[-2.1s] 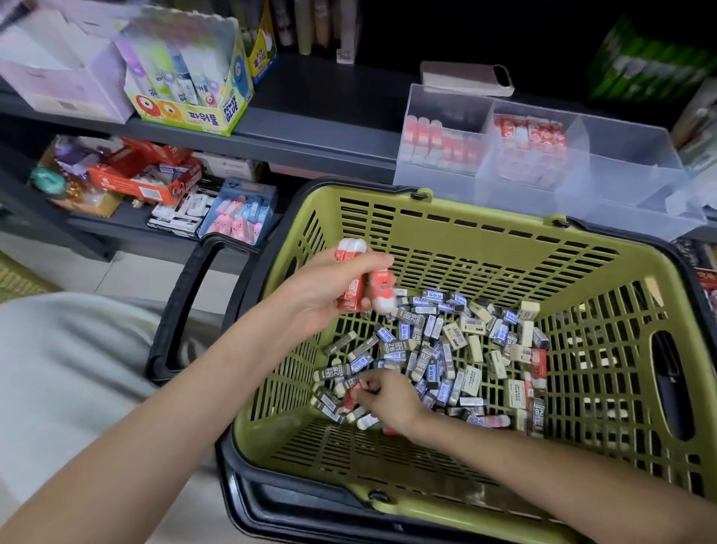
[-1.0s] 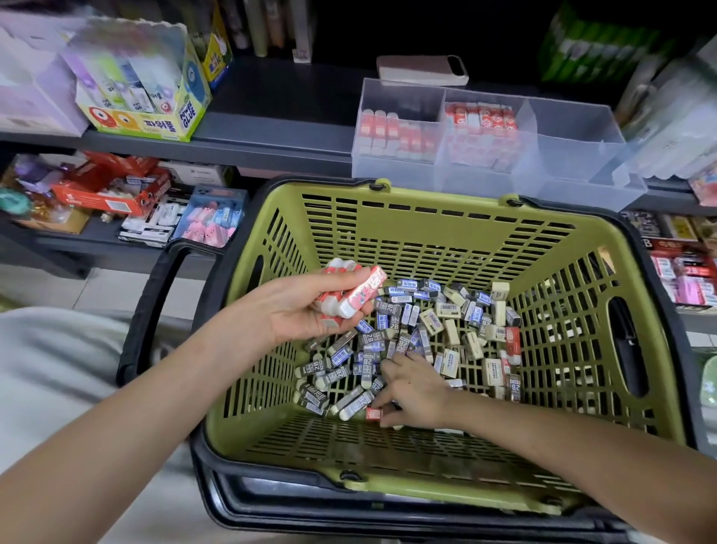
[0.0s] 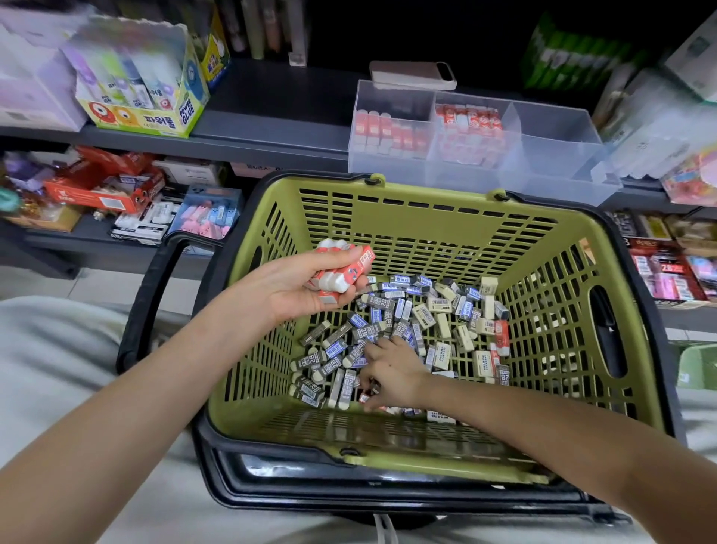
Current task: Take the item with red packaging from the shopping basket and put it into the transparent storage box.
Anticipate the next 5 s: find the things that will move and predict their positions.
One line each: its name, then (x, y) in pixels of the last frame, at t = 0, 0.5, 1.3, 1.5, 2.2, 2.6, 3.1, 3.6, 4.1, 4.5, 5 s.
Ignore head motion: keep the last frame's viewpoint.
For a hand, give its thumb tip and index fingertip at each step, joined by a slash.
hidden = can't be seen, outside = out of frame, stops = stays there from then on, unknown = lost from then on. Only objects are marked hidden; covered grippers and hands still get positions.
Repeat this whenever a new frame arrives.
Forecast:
red-sleeved eraser: (367, 395) (392, 310) (432, 98) (416, 92) (398, 127) stops
red-sleeved eraser: (353, 269) (340, 269) (340, 102) (337, 109) (331, 112) (336, 115) (357, 99) (409, 82) (411, 121) stops
red-sleeved eraser: (327, 280) (319, 281) hidden hidden hidden hidden (323, 127) (333, 121) (331, 118) (335, 120) (337, 121)
red-sleeved eraser: (339, 247) (332, 244) (317, 89) (315, 98) (309, 102) (314, 105) (313, 106) (312, 107) (311, 103) (314, 104) hidden
red-sleeved eraser: (325, 247) (318, 244) (305, 92) (304, 101) (298, 107) (302, 109) (299, 111) (303, 111) (302, 108) stops
left hand: (362, 258)/(365, 261) (353, 257)/(354, 256) (343, 82)/(338, 89) (341, 93)/(342, 95) (332, 88)/(335, 102) (336, 89)/(345, 104) (322, 81)/(338, 104) (334, 90)/(341, 108) (333, 88)/(342, 105) (337, 89)/(346, 106) (318, 76)/(342, 112)
right hand: (360, 405)/(366, 384) (394, 309)/(390, 303) (427, 106)/(427, 97) (414, 93)/(406, 78) (395, 112)/(394, 119) (359, 85)/(347, 83) (350, 109)/(340, 90) (401, 72)/(403, 64) (407, 105)/(410, 104) (411, 100)/(406, 103) (342, 115)/(343, 101)

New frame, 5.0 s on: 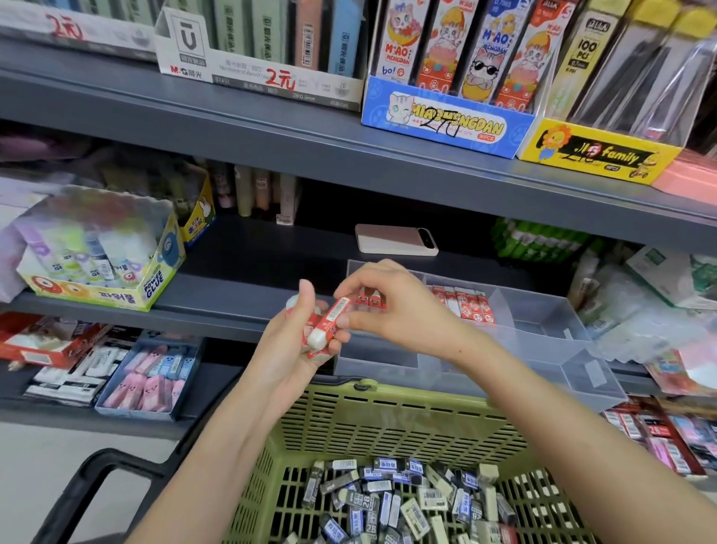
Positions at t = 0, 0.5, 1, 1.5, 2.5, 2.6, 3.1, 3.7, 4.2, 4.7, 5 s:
red-sleeved eraser: (328, 322) (358, 320) (413, 298) (413, 305) hidden hidden hidden hidden hidden hidden hidden
red-sleeved eraser: (310, 328) (316, 330) (316, 331) (314, 316) (354, 293) stops
red-sleeved eraser: hidden hidden hidden (307, 307) (306, 312) (309, 310) (325, 312) (376, 295) (364, 295) stops
red-sleeved eraser: (292, 304) (298, 305) (298, 306) (296, 320) (291, 316) (293, 314) (301, 314) (291, 316) (328, 300) (385, 297) (377, 298)
left hand: (312, 280)/(334, 307) (322, 283)/(336, 309) (324, 285)/(334, 309) (316, 303)/(333, 292) (312, 298)/(317, 286) (312, 294)/(318, 286) (330, 303)/(336, 290) (288, 301)/(310, 286) (330, 302)/(331, 283) (357, 324)/(351, 298) (362, 333)/(350, 297)
right hand: (334, 317)/(336, 301) (351, 304)/(351, 307) (409, 278)/(410, 275) (406, 285)/(399, 277) (353, 284)/(358, 289) (352, 286)/(356, 291) (331, 278)/(331, 299) (378, 283)/(382, 286) (339, 267)/(336, 271) (386, 286)/(392, 282) (384, 292)/(382, 292)

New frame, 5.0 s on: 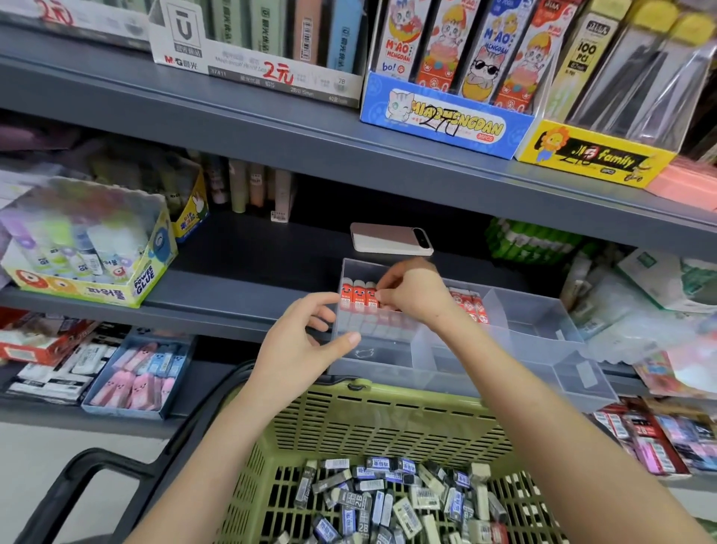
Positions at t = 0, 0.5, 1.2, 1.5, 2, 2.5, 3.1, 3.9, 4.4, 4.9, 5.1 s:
red-sleeved eraser: hidden outside outside outside outside outside outside outside (377, 504) (320, 339) (315, 344)
red-sleeved eraser: hidden outside outside outside outside outside outside (445, 502) (434, 405) (411, 293) (397, 292)
red-sleeved eraser: hidden outside outside outside outside outside outside outside (402, 441) (343, 286) (339, 294)
red-sleeved eraser: hidden hidden hidden hidden hidden hidden hidden (395, 511) (347, 422) (285, 300) (283, 310)
left hand: (356, 333)/(345, 296) (360, 345)/(357, 336) outside/(381, 535) outside/(383, 535) (439, 531)/outside outside outside (442, 525)/(429, 514) (395, 411)/(387, 422) (319, 271)/(321, 293) (317, 287)/(320, 303)
right hand: (379, 291)/(376, 292) (464, 450)/(458, 441) outside outside outside outside outside (437, 543)/(430, 541) (436, 406)/(422, 394) (415, 278)/(415, 284) (398, 281)/(405, 275)

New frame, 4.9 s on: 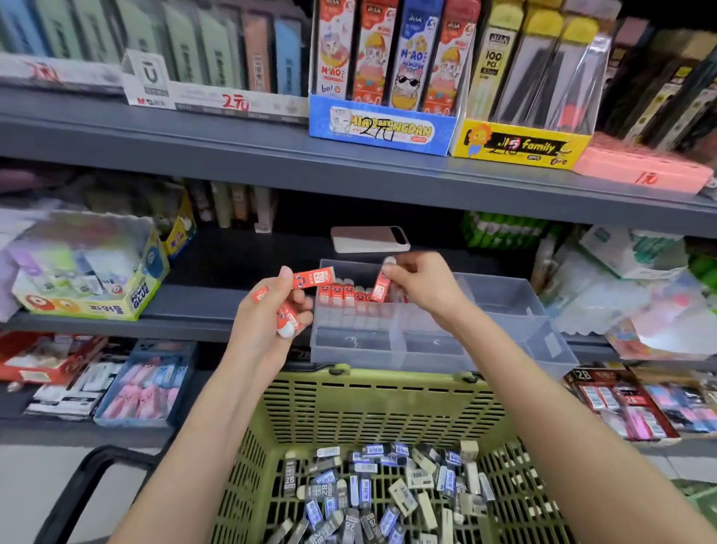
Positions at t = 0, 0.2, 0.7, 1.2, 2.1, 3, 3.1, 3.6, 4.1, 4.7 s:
red-sleeved eraser: (286, 321) (287, 332) (289, 334) (292, 338) (276, 335) (279, 332) (277, 334) (288, 318) (294, 309) (323, 281)
red-sleeved eraser: (382, 282) (372, 282) (362, 291) stops
red-sleeved eraser: (313, 278) (311, 286) (318, 282) (331, 295) (373, 289) stops
red-sleeved eraser: (261, 295) (262, 305) (268, 305) (278, 307) (283, 312) (349, 268) (379, 256) (383, 284) (385, 292) hidden
left hand: (290, 267)/(293, 286) (291, 282)/(296, 296) (294, 281)/(303, 290) (313, 289)/(323, 300) (286, 291)/(295, 284) (276, 281)/(286, 288) (268, 278)/(274, 297) (269, 293)/(299, 284) (282, 288)/(293, 281) (306, 293)/(304, 287)
right hand: (383, 267)/(384, 273) (370, 272)/(377, 266) (361, 274)/(363, 278) (314, 306)/(310, 300) (370, 272)/(371, 272) (345, 270)/(346, 247) (378, 254)/(377, 234) (376, 276)/(378, 265) (380, 277)/(381, 275) (339, 274)/(334, 273)

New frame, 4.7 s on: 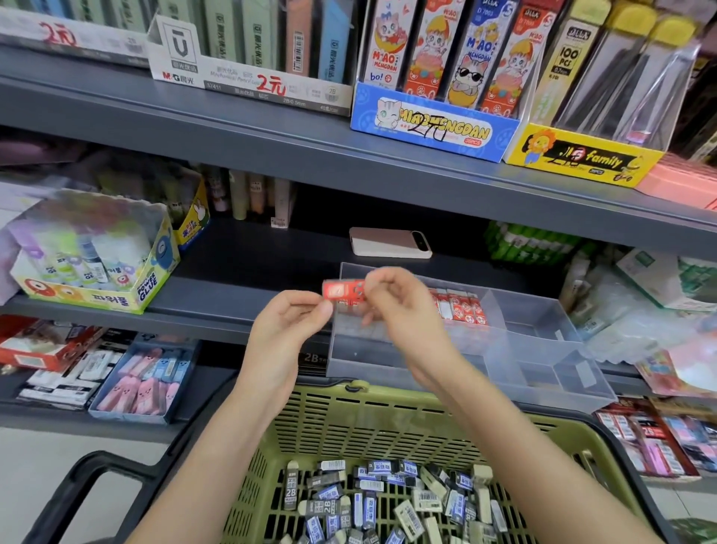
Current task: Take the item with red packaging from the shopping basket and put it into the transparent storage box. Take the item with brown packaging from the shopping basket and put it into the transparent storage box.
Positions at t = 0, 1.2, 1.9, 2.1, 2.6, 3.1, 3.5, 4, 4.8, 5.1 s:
brown-sleeved 2B eraser: hidden hidden hidden outside outside outside (351, 531) (300, 497) (273, 481) (281, 484)
bunch of brown-sleeved 2B erasers: hidden hidden hidden outside (326, 493) (301, 539) outside (277, 510) (249, 496) (256, 498)
left hand: (330, 304)/(326, 296) (330, 338)/(336, 321) outside/(337, 515) outside/(343, 516) (335, 516)/(332, 487) (322, 489)/(319, 521) (370, 463)/(382, 512) (332, 457)/(338, 452) (296, 441)/(310, 420) (304, 442)/(317, 422)
right hand: (366, 285)/(360, 284) (429, 437)/(425, 440) outside/(408, 529) outside/(366, 526) outside/(356, 532) outside/(348, 541) (334, 534)/(338, 502) outside (323, 521)/(339, 484) (317, 533)/(325, 507)

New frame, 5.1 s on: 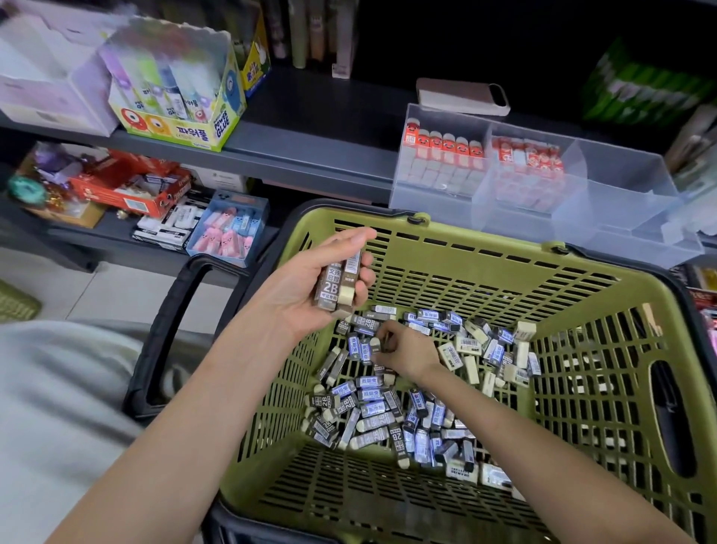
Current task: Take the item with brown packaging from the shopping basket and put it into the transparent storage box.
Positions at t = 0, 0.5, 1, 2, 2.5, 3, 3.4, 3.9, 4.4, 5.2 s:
brown-sleeved 2B eraser: (379, 350) (372, 360) (436, 269) (403, 185) stops
brown-sleeved 2B eraser: hidden hidden (404, 318) (372, 121) (384, 125) (434, 99) (426, 189) (411, 196) stops
brown-sleeved 2B eraser: (350, 279) (354, 283) (389, 341) (363, 170) (370, 172) (367, 174) (355, 170) (360, 169) (369, 152) (425, 197)
bunch of brown-sleeved 2B erasers: (329, 286) (334, 289) (368, 338) (345, 176) (351, 179) (348, 182) (339, 181) (342, 182) (354, 178) (350, 179)
left hand: (371, 245)/(381, 238) (377, 251)/(383, 246) (432, 307)/(417, 311) (378, 126)/(377, 129) (392, 131)/(387, 133) (382, 137)/(388, 125) (363, 143)/(364, 136) (365, 141)/(366, 136) (363, 130)/(367, 130) (365, 134)/(362, 134)
right hand: (371, 354)/(378, 338) (369, 369)/(370, 363) (422, 278)/(429, 270) (403, 189)/(408, 182) (410, 131)/(409, 160) (432, 124)/(438, 115) (425, 185)/(433, 176) (414, 192)/(417, 191) (366, 162)/(378, 179) (441, 197)/(433, 195)

